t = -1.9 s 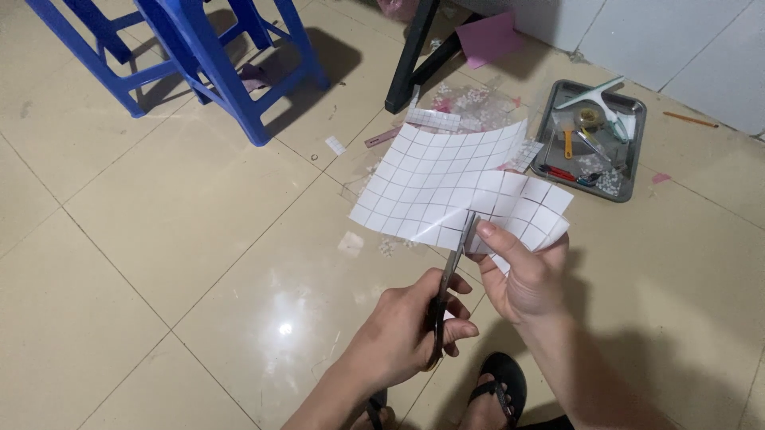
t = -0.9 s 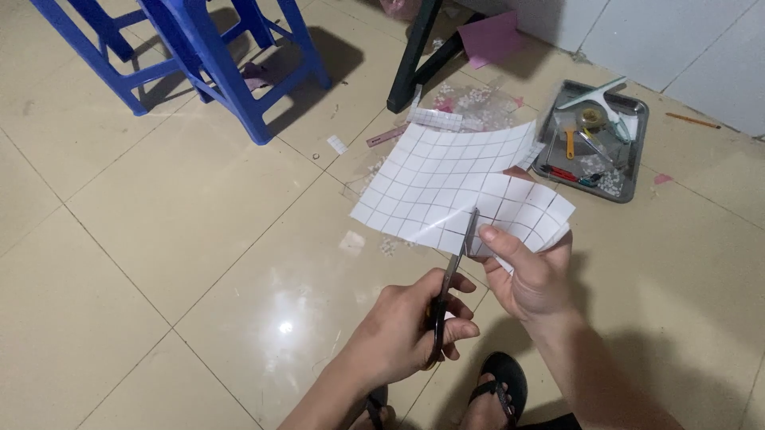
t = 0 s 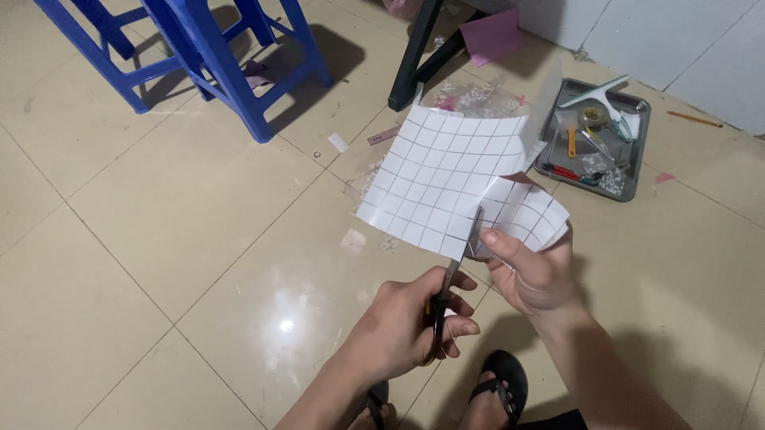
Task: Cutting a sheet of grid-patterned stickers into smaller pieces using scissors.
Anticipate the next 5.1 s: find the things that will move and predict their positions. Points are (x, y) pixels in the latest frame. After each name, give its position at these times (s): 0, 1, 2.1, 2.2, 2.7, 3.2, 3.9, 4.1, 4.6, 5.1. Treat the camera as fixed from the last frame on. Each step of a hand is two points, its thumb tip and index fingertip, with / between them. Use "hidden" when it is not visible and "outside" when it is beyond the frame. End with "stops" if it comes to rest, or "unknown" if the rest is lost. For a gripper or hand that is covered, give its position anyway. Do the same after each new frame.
left hand: (476, 324)/(469, 295) (477, 323)/(463, 298) (476, 320)/(457, 297) (479, 321)/(461, 298) (481, 324)/(459, 310) (479, 324)/(454, 312) (481, 326)/(468, 305) (482, 330)/(466, 313) (489, 333)/(468, 325) (487, 331)/(483, 297)
right hand: (488, 231)/(498, 179) (480, 241)/(484, 199) (497, 219)/(502, 198) (501, 219)/(503, 193) (498, 217)/(488, 201) (497, 216)/(487, 205) (505, 221)/(506, 193) (511, 218)/(510, 196) (507, 220)/(507, 195) (503, 222)/(503, 207)

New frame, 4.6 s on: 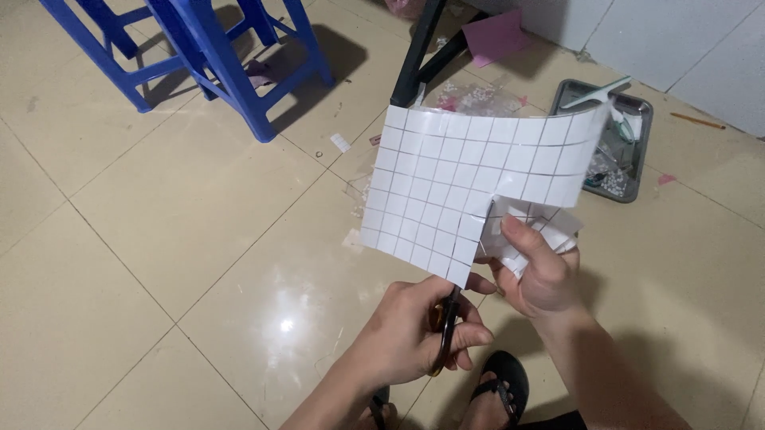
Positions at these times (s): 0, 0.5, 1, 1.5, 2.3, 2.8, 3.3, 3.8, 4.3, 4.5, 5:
black and amber handled scissors: (454, 297) (453, 297) (451, 291) (453, 288) (299, 216) (389, 259) (357, 248) (357, 252) (379, 250) (365, 239) (362, 254)
large white grid sticker sheet: (469, 182) (470, 175) (468, 177) (458, 181) (427, 270) (450, 328) (431, 315) (425, 308) (450, 338) (451, 349) (473, 350)
small stack of grid sticker squares: (544, 241) (537, 244) (534, 245) (541, 240) (534, 243) (529, 255) (521, 249) (515, 261) (508, 269) (516, 275) (520, 273)
left hand: (491, 334)/(470, 325) (489, 332)/(485, 298) (487, 330)/(484, 293) (486, 334)/(484, 292) (345, 223)/(326, 189) (419, 307)/(414, 258) (398, 295)/(389, 253) (393, 303)/(385, 265) (431, 296)/(421, 244) (424, 311)/(406, 258) (403, 320)/(405, 265)
right hand: (510, 221)/(509, 196) (505, 223)/(505, 208) (502, 218)/(488, 208) (505, 220)/(491, 202) (515, 263)/(491, 233) (514, 286)/(501, 280) (498, 281)/(504, 282) (497, 286)/(498, 284) (502, 303)/(481, 301) (514, 300)/(479, 297) (521, 291)/(480, 281)

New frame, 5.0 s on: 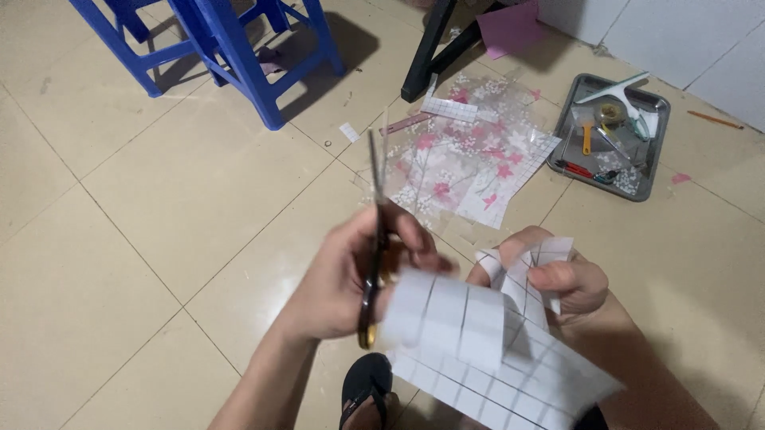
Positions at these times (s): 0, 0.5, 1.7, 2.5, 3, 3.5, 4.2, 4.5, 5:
black and amber handled scissors: (379, 239) (338, 265) (381, 297) (435, 294) (441, 279) (441, 275) (440, 289) (439, 276) (436, 287)
large white grid sticker sheet: (484, 340) (442, 236) (473, 160) (436, 199) (427, 207) (430, 203) (441, 200) (439, 201) (429, 200)
small stack of grid sticker squares: (535, 265) (517, 222) (506, 214) (519, 257) (500, 288) (500, 291) (509, 298) (501, 296) (515, 285)
left hand: (420, 306)/(422, 251) (367, 318)/(373, 278) (412, 354)/(370, 319) (473, 340)/(442, 304) (481, 317)/(472, 281) (481, 319)/(472, 284) (472, 339)/(487, 280) (477, 327)/(470, 281) (469, 355)/(467, 289)
right hand: (536, 283)/(493, 272) (511, 204)/(514, 203) (496, 207)/(498, 190) (477, 246)/(493, 253) (475, 288)/(486, 281) (474, 284)/(485, 287) (481, 306)/(492, 303) (479, 305)/(484, 299) (476, 306)/(490, 277)

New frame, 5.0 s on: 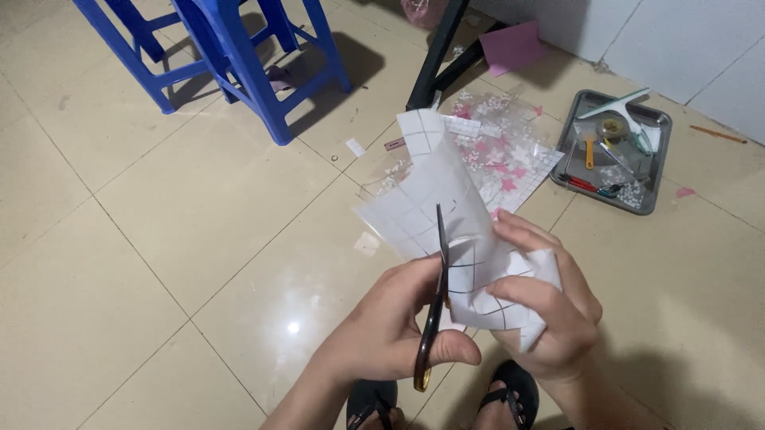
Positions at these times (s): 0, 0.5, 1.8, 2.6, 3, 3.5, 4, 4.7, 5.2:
black and amber handled scissors: (440, 293) (452, 290) (449, 281) (450, 278) (446, 280) (447, 277) (449, 275) (336, 278) (341, 219)
large white grid sticker sheet: (433, 209) (443, 210) (450, 193) (449, 191) (448, 193) (448, 190) (450, 192) (467, 223) (425, 255)
small stack of grid sticker squares: (516, 290) (540, 287) (540, 283) (539, 282) (539, 282) (537, 281) (536, 283) (571, 242) (512, 261)
left hand: (472, 357)/(470, 295) (487, 342)/(491, 287) (476, 356)/(465, 311) (477, 356)/(463, 309) (474, 352)/(473, 306) (472, 350)/(480, 299) (475, 355)/(482, 297) (313, 356)/(402, 284) (378, 225)/(376, 204)
right hand: (479, 311)/(492, 284) (506, 305)/(528, 292) (509, 295)/(532, 296) (516, 294)/(534, 294) (501, 288)/(534, 292) (512, 291)/(533, 292) (511, 288)/(532, 293) (543, 226)/(566, 232) (476, 245)/(497, 241)

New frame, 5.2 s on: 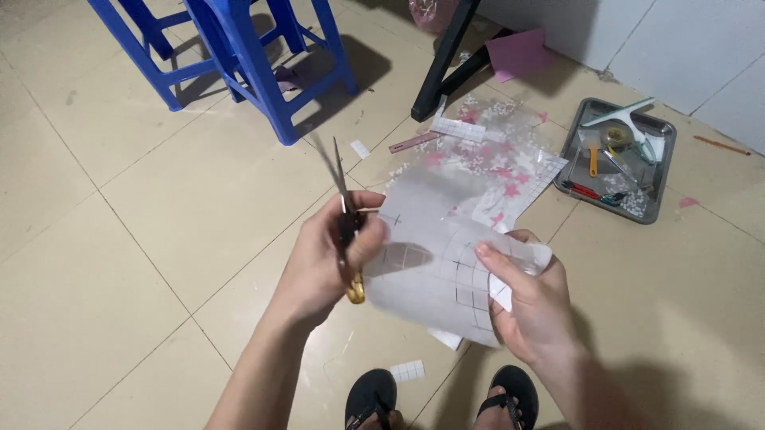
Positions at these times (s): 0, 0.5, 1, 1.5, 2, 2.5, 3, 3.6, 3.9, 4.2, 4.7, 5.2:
black and amber handled scissors: (348, 219) (359, 238) (341, 246) (391, 264) (435, 213) (397, 232) (424, 243) (427, 232) (414, 221) (438, 243) (453, 247) (440, 242)
large white grid sticker sheet: (430, 257) (436, 307) (406, 320) (415, 294) (442, 318) stops
small stack of grid sticker squares: (516, 265) (500, 234) (551, 208) (510, 208) (498, 235) (488, 253) (494, 259) (491, 261) (494, 256) (489, 287) (488, 300) (491, 301)
left hand: (385, 225)/(383, 205) (396, 284)/(382, 244) (375, 297)/(365, 254) (399, 295)/(392, 275) (486, 235)/(455, 203) (454, 250)/(425, 227) (463, 260)/(442, 248) (463, 260)/(440, 239) (447, 251)/(425, 220) (457, 288)/(456, 249) (431, 280)/(451, 264) (452, 269)/(449, 247)
right hand: (481, 248)/(501, 244) (510, 222)/(507, 239) (571, 190)/(567, 204) (536, 189)/(527, 197) (518, 202)/(505, 205) (556, 199)/(474, 184) (570, 220)/(462, 194) (548, 212)/(462, 201) (557, 197)/(453, 219) (525, 210)/(442, 246) (498, 235)/(435, 291) (504, 235)/(437, 282)

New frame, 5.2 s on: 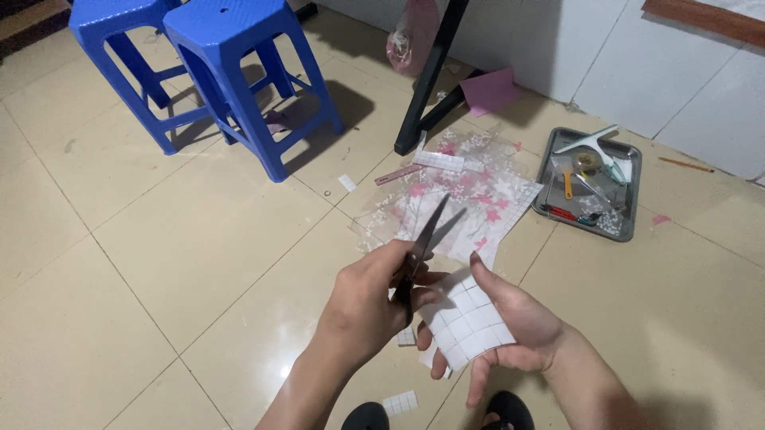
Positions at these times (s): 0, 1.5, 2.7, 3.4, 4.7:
black and amber handled scissors: (412, 263) (458, 292) (398, 271) (399, 269) (388, 264)
small stack of grid sticker squares: (465, 318) (486, 275) (462, 271) (473, 280) (463, 297)
left hand: (426, 289)/(420, 267) (497, 327)/(468, 277) (428, 283)/(410, 269) (431, 281)/(413, 272) (422, 278)/(402, 265)
right hand: (475, 254)/(416, 304) (505, 233)/(458, 226) (502, 249)/(510, 198) (479, 270)/(447, 254) (470, 286)/(435, 276)

